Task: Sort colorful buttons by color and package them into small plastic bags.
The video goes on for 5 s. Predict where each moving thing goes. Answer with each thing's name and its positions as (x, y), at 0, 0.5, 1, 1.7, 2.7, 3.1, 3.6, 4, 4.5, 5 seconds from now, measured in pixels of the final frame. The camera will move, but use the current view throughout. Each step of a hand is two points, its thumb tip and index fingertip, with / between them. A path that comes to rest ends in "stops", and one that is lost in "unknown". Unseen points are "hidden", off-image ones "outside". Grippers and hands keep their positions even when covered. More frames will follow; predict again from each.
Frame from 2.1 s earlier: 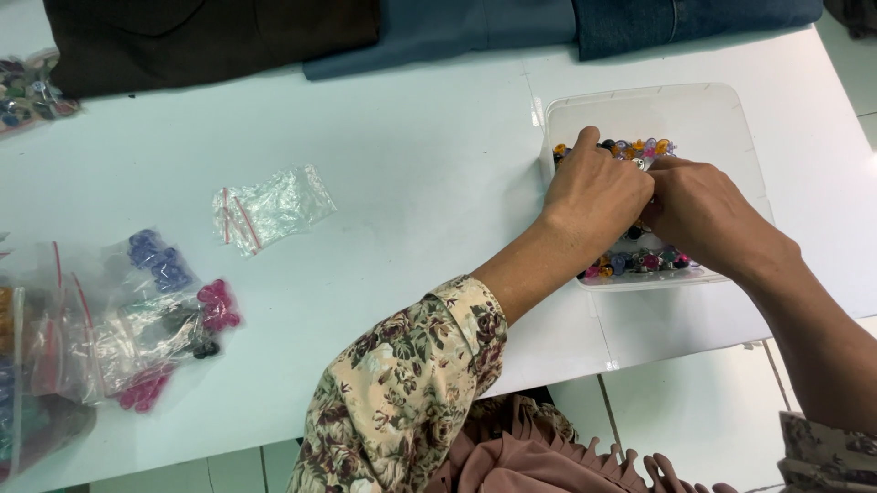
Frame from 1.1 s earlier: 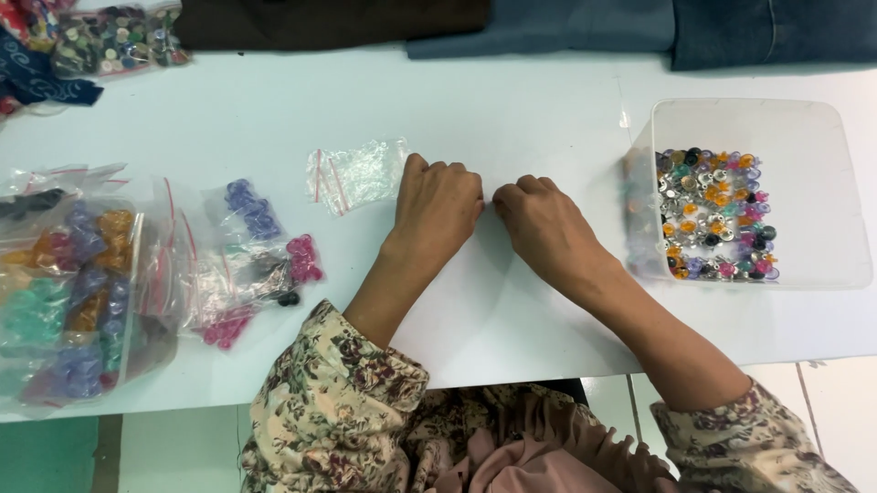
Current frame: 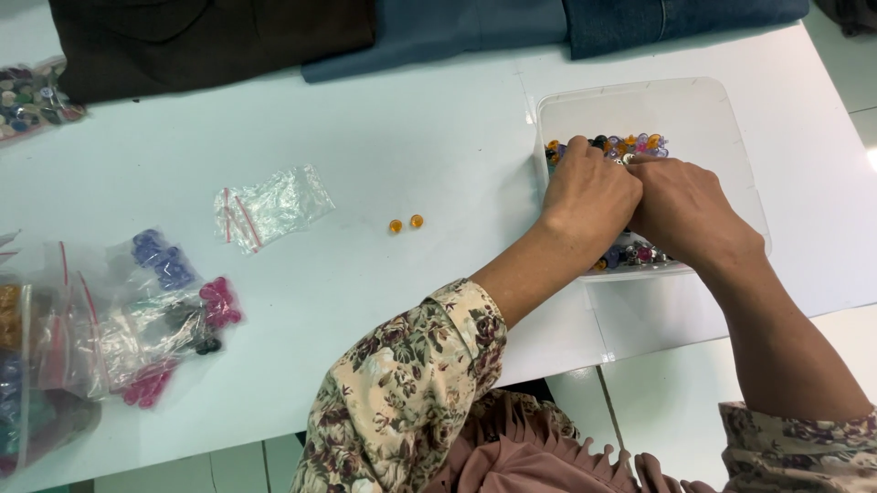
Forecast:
orange button: hidden (562, 165) (492, 195) (416, 228) stops
orange button: hidden hidden hidden hidden hidden hidden (435, 244) (426, 248) (414, 254) (401, 260)
left hand: (599, 196)/(604, 217) (493, 180)/(487, 183) (396, 246)/(391, 248) (587, 140)/(592, 163) (580, 148)/(595, 158) (586, 153)/(596, 152) (428, 240)/(426, 250) (398, 274)/(397, 268) (513, 167)/(535, 190) (566, 174)/(568, 177)
right hand: (647, 208)/(640, 217) (567, 172)/(567, 152) (431, 242)/(429, 235) (597, 188)/(618, 202) (618, 191)/(614, 205) (614, 197)/(599, 200) (489, 236)/(495, 224) (433, 262)/(430, 254) (629, 147)/(626, 142) (629, 171)/(633, 187)

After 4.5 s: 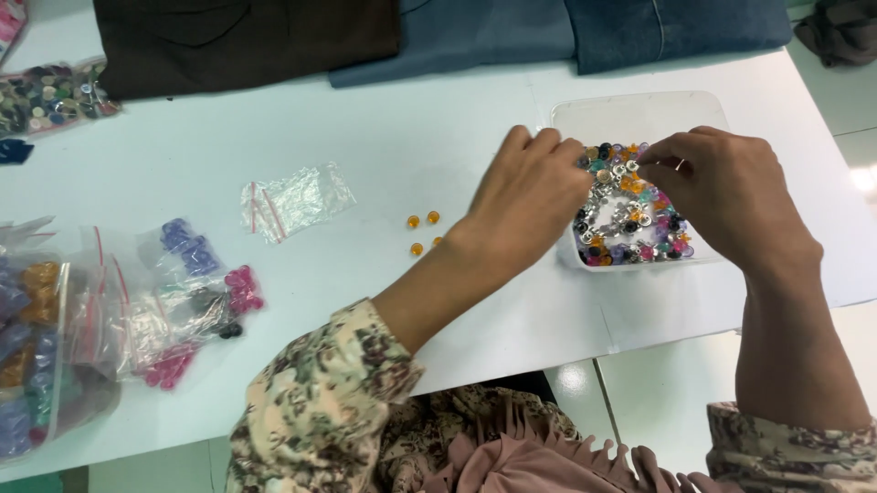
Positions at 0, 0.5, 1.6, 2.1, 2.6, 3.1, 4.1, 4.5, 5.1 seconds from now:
left hand: (540, 185)/(560, 207) (584, 194)/(586, 196) (429, 302)/(417, 296) (526, 218)/(538, 238) (606, 197)/(617, 212) (557, 188)/(552, 202) (541, 225)/(547, 238) (608, 225)/(620, 238) (602, 187)/(622, 206)
right hand: (649, 169)/(645, 165) (645, 192)/(649, 207) (469, 299)/(464, 297) (653, 196)/(644, 177) (670, 191)/(667, 190) (636, 185)/(622, 166) (643, 219)/(636, 209) (668, 220)/(690, 230) (662, 184)/(664, 185)

